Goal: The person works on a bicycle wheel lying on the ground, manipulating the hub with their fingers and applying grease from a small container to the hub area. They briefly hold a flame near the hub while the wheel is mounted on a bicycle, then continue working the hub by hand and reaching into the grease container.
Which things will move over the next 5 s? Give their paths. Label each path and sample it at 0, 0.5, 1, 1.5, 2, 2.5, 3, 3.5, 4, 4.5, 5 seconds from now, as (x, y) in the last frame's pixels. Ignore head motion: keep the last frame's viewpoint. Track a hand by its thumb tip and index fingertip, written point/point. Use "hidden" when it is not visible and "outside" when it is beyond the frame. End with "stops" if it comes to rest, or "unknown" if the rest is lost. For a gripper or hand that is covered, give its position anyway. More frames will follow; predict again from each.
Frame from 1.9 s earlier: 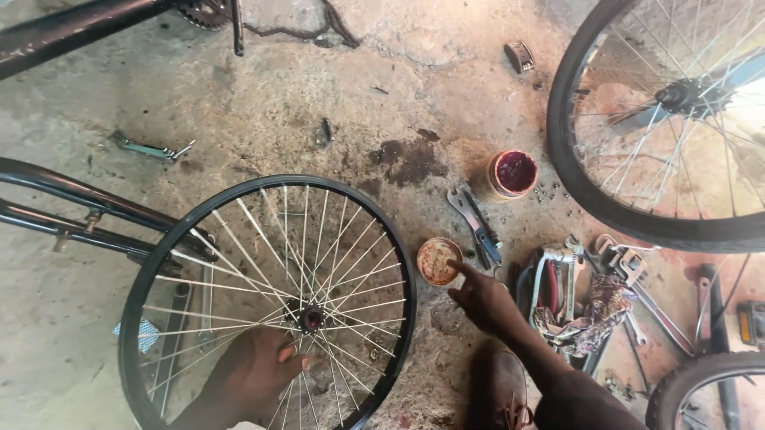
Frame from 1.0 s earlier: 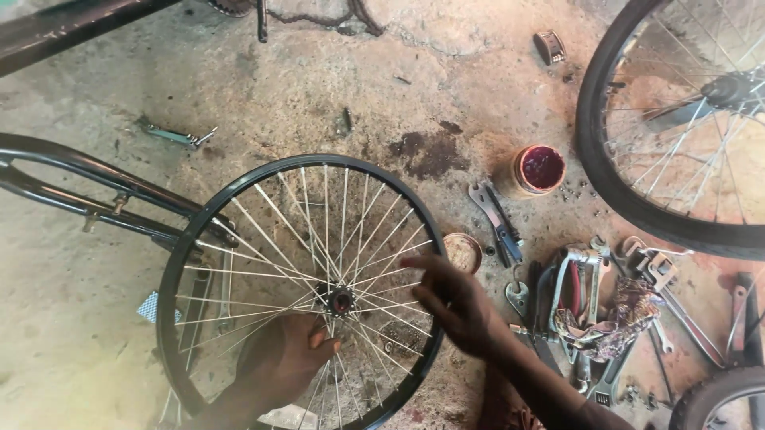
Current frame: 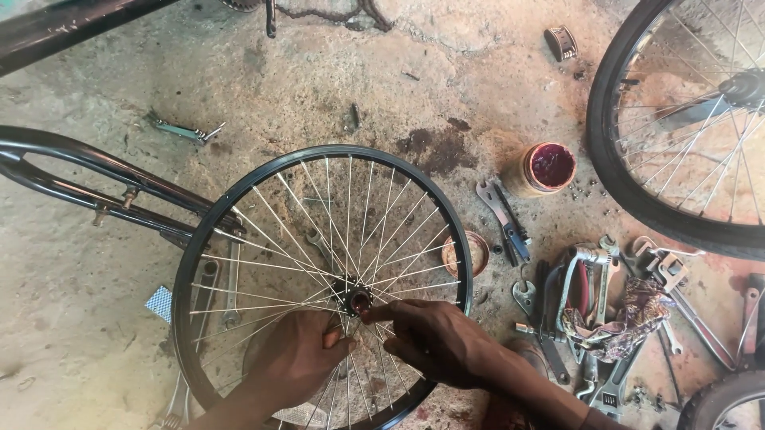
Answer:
black spoked bicycle wheel without tire: (357, 301) (342, 297) (338, 299) (343, 300) (349, 299) (352, 302) (353, 298) (352, 299) (357, 302) (357, 300) (368, 314)
left hand: (347, 344)/(316, 361) (334, 344)/(305, 357) (332, 344)/(307, 357) (334, 344)/(309, 357) (341, 341)/(317, 358) (347, 346)/(323, 359) (346, 344)/(321, 357) (347, 346)/(326, 357) (347, 347)/(331, 351) (345, 342)/(329, 331) (347, 352)/(326, 352)
right hand: (391, 341)/(369, 311) (480, 276)/(473, 249) (471, 292)/(464, 261) (465, 266)/(466, 261) (382, 337)/(365, 302) (372, 354)/(355, 301) (379, 345)/(363, 298) (377, 341)/(362, 298) (379, 337)/(362, 303) (389, 325)/(382, 306) (390, 336)/(395, 266)

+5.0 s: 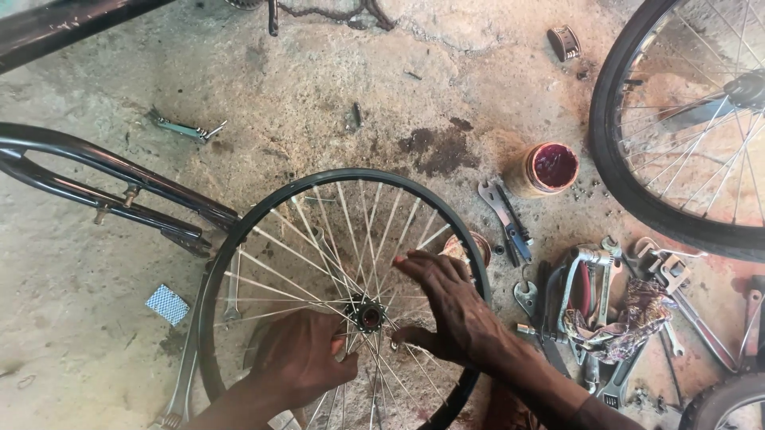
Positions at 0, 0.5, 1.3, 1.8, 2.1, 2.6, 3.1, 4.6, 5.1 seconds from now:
black spoked bicycle wheel without tire: (368, 317) (399, 262) (339, 293) (337, 304) (338, 307) (346, 309) (347, 312) (342, 302) (342, 303)
left hand: (347, 355)/(326, 354) (362, 317)/(346, 285) (343, 339)/(311, 349) (333, 345)/(306, 352) (335, 348)/(308, 353) (338, 350)/(312, 356) (349, 353)/(316, 365) (345, 350)/(323, 358) (347, 350)/(322, 359)
right hand: (391, 339)/(395, 268) (441, 300)/(447, 252) (474, 264)/(479, 244) (451, 287)/(451, 254) (448, 287)/(447, 256) (414, 303)/(407, 285) (370, 356)/(350, 313) (362, 351)/(343, 309) (353, 358)/(338, 312)

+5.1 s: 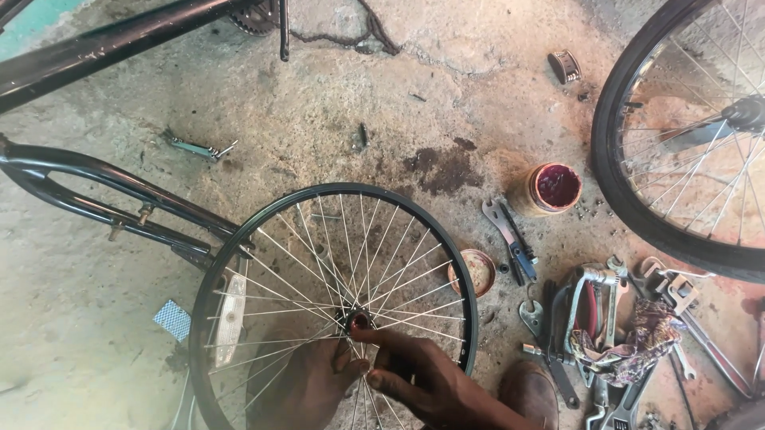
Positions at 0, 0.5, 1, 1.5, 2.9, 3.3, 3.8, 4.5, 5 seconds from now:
black spoked bicycle wheel without tire: (356, 322) (361, 326) (340, 318) (348, 323) (360, 329) stops
left hand: (361, 369)/(337, 379) (362, 371)/(339, 375) (344, 364)/(315, 370) (349, 370)/(320, 372) (350, 375)/(330, 378) (353, 372)/(329, 378) stops
right hand: (371, 378)/(354, 332) (392, 373)/(371, 333) (482, 319)/(479, 284) (481, 310)/(482, 284) (366, 385)/(358, 335) (376, 378)/(360, 332) (371, 383)/(362, 324) (375, 373)/(363, 322) (367, 374)/(360, 324)

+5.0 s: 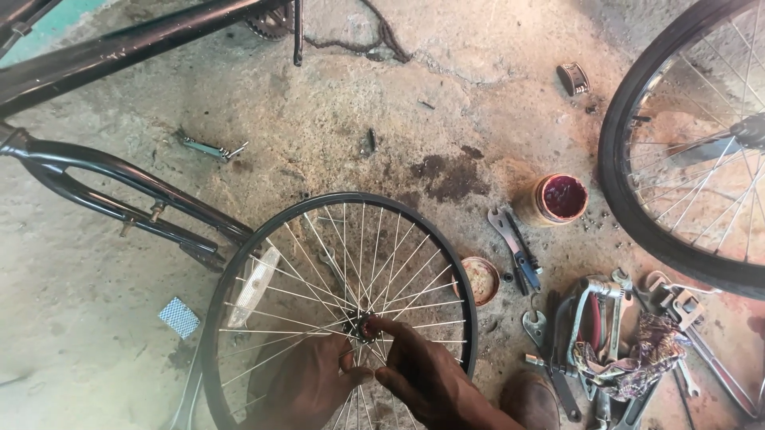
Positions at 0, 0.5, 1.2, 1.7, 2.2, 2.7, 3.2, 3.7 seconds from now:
right hand: (376, 376)/(369, 326) (434, 332)/(427, 302) (480, 332)/(476, 299) (466, 310)/(468, 305) (386, 379)/(370, 333) (374, 388)/(367, 335) (463, 310)/(455, 298) (489, 326)/(486, 300)

